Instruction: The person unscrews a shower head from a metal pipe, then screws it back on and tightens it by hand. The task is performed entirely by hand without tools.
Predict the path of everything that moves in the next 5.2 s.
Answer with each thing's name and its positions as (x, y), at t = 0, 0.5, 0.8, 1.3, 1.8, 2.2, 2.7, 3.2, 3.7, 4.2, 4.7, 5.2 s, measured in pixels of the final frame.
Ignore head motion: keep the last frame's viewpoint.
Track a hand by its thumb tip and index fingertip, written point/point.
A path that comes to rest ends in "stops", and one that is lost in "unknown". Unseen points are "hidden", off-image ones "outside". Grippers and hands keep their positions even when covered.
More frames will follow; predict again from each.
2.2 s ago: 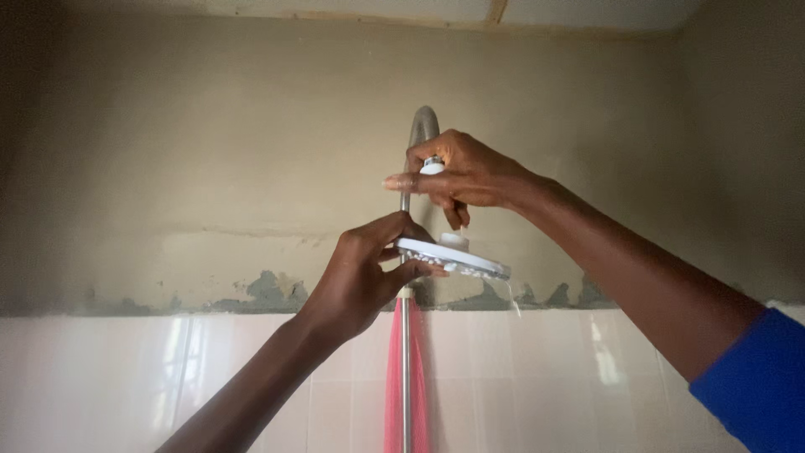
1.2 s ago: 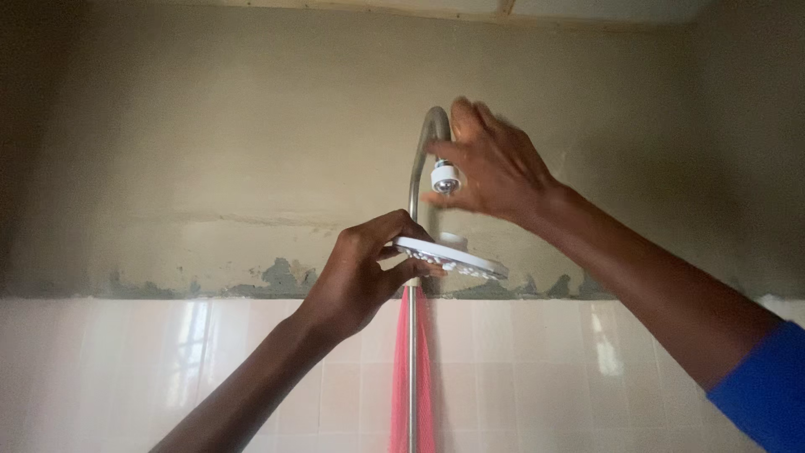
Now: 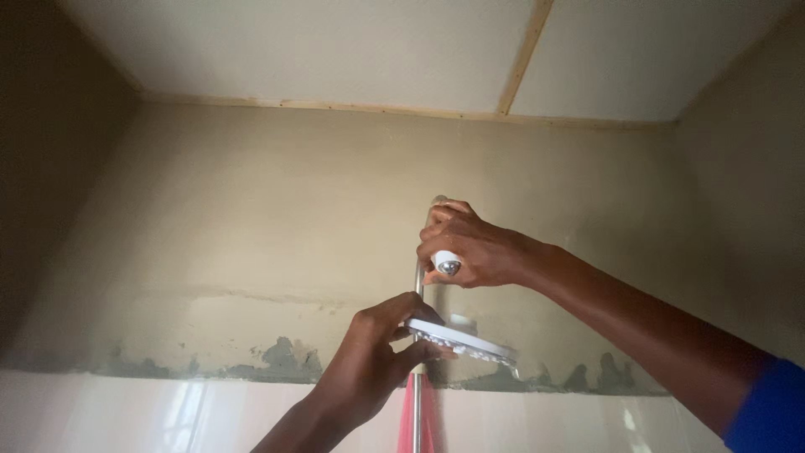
round white shower head: (462, 341) (450, 340) (447, 340) (446, 357) (436, 360) (432, 352) (441, 294) (449, 285) (449, 283) (456, 281) (453, 279) (446, 282)
left hand: (442, 349)/(443, 336) (431, 350)/(427, 339) (430, 350)/(432, 339) (428, 361)/(428, 354) (420, 367)/(419, 358) (405, 338)/(413, 344) (423, 309)/(420, 299) (433, 300)/(429, 295) (430, 295)/(424, 280) (446, 290)/(434, 263) (429, 292)/(419, 283) (438, 285)/(432, 276)
right hand: (425, 291)/(433, 278) (433, 301)/(433, 271) (426, 290)/(436, 252) (420, 268)/(442, 249) (419, 263)/(437, 253) (423, 290)/(423, 229) (496, 315)/(473, 293) (486, 308)/(487, 299) (470, 305)/(475, 299) (474, 294)/(486, 281) (468, 301)/(483, 263) (461, 304)/(472, 289)

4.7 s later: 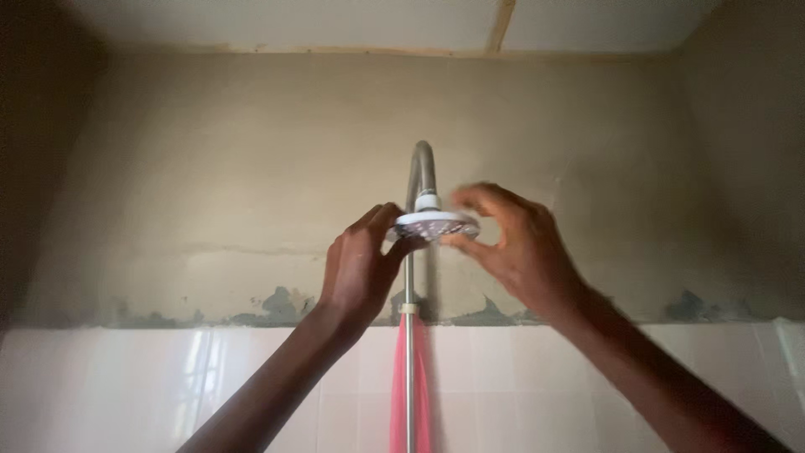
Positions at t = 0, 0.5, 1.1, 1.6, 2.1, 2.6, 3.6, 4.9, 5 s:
left hand: (410, 238)/(400, 230) (417, 231)/(412, 223) (421, 245)/(409, 223) (423, 239)/(418, 219) (405, 236)/(399, 225) (411, 233)/(400, 222) (410, 227)/(407, 206) (413, 234)/(410, 218) (410, 236)/(413, 219)
right hand: (448, 245)/(462, 207) (442, 249)/(453, 234) (443, 242)/(458, 233) (458, 246)/(470, 229) (429, 250)/(436, 230) (438, 244)/(449, 231) (439, 242)/(455, 226) (419, 251)/(439, 205) (428, 251)/(448, 189)

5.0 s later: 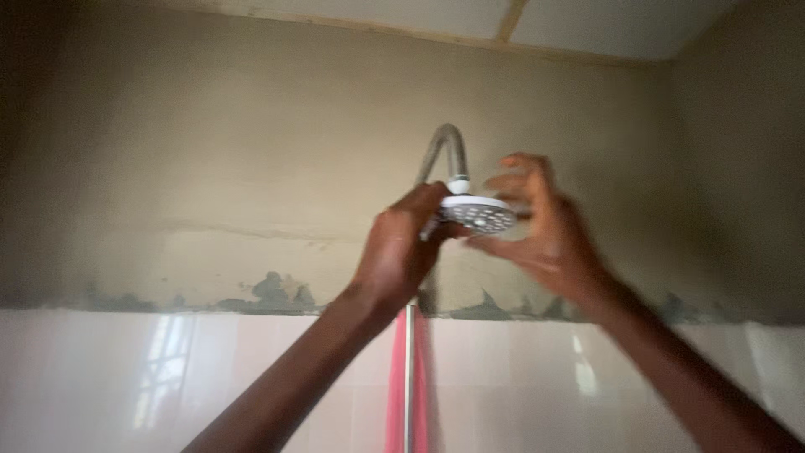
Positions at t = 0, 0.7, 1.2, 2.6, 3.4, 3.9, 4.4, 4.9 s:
round white shower head: (474, 213) (466, 211) (470, 208) (467, 200) (460, 229) (468, 230) stops
white connector nut: (459, 186) (459, 186) (459, 186) (456, 182) (464, 192) (464, 193) (467, 202) (461, 199)
left hand: (455, 224)/(459, 206) (470, 230)/(461, 182) (475, 235)/(458, 183) (471, 223)/(462, 179) (473, 248)/(474, 180) (455, 178)/(465, 183) (464, 182)/(474, 192) (458, 188)/(470, 194)
right hand: (468, 241)/(493, 176) (464, 239)/(463, 211) (486, 228)/(483, 208) (475, 221)/(480, 209) (470, 249)/(470, 229) (485, 251)/(485, 230) stops

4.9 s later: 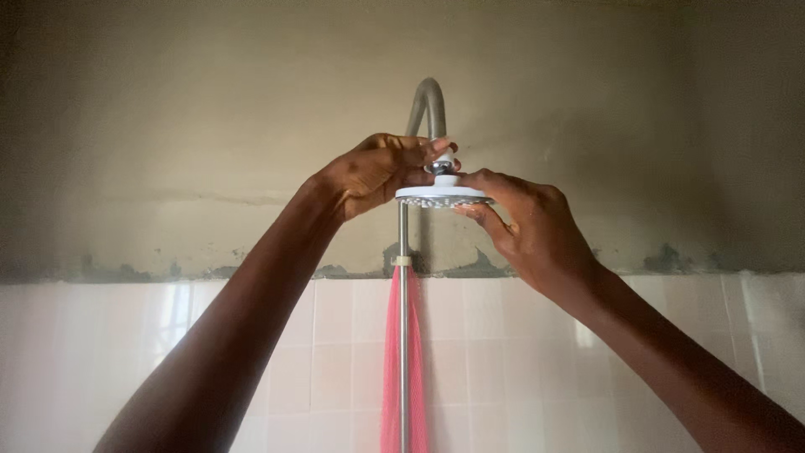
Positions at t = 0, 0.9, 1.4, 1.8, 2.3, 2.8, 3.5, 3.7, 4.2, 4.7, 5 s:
round white shower head: (444, 195) (452, 213) (451, 234) (461, 253) (454, 198) (438, 190) (446, 200) (447, 204) (458, 213) (453, 217) (447, 217)
left hand: (437, 146)/(452, 152) (464, 154)/(465, 172) (460, 147)/(469, 170) (453, 136)/(461, 171) (442, 135)/(457, 154) (440, 134)/(452, 163) (444, 154)/(452, 172) (455, 156)/(456, 178) (454, 152)/(460, 159) (447, 132)/(460, 167) (451, 146)/(455, 170)
right hand: (467, 214)/(463, 189) (477, 234)/(468, 207) (478, 256)/(472, 232) (490, 271)/(483, 247) (484, 217)/(478, 190) (463, 209)/(458, 175) (468, 221)/(462, 187) (472, 226)/(467, 197) (485, 236)/(482, 210) (479, 236)/(478, 211) (477, 239)/(473, 210)

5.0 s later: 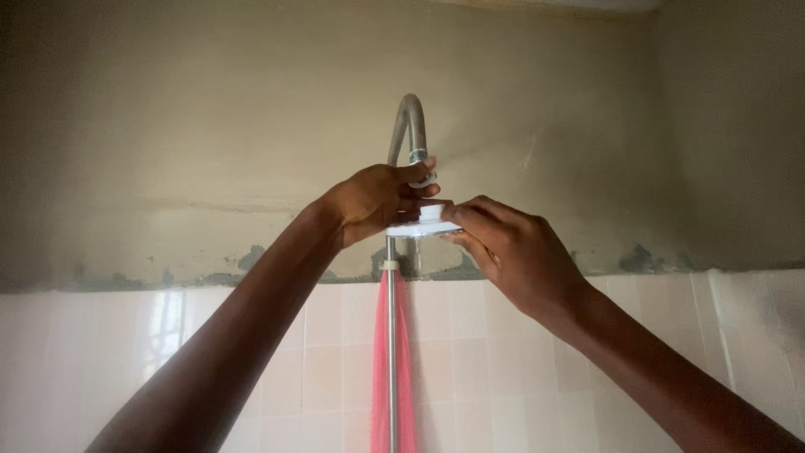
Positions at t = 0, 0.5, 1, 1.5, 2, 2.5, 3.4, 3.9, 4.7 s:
round white shower head: (425, 225) (428, 235) (430, 237) (430, 241) (434, 246) (437, 250) (441, 250) (426, 205) (423, 188)
left hand: (429, 159)/(433, 181) (443, 159)/(447, 180) (426, 161)/(442, 167) (422, 142)/(437, 172) (437, 162)/(444, 171) (439, 154)/(441, 177) (417, 149)/(438, 183) (418, 144)/(433, 183) (416, 151)/(425, 180)
right hand: (453, 245)/(448, 219) (461, 254)/(452, 232) (465, 255)/(456, 232) (467, 258)/(457, 236) (468, 262)/(457, 239) (471, 266)/(463, 244) (477, 267)/(468, 245) (447, 223)/(443, 199) (440, 201)/(446, 175)

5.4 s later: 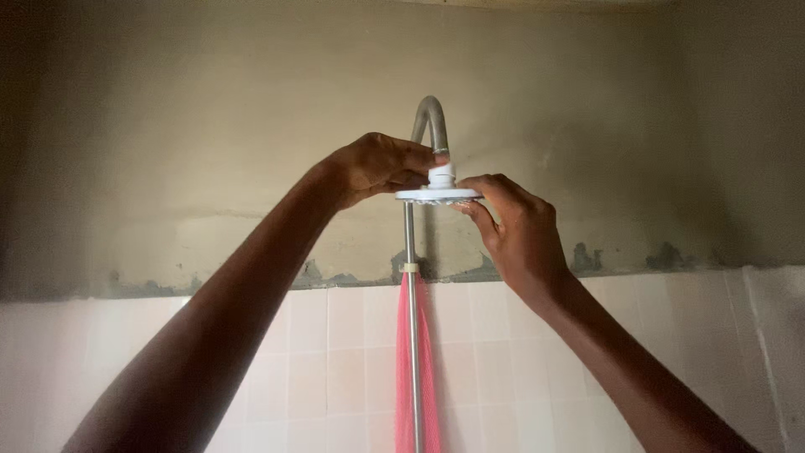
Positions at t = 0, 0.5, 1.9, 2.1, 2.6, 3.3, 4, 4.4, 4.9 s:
left hand: (441, 152)/(443, 163) (459, 159)/(451, 167) (448, 150)/(442, 167) (448, 161)/(436, 163) (446, 156)/(440, 167) (447, 161)/(444, 165) (459, 167)/(440, 162) (450, 165)/(442, 170) (446, 166)/(436, 161)

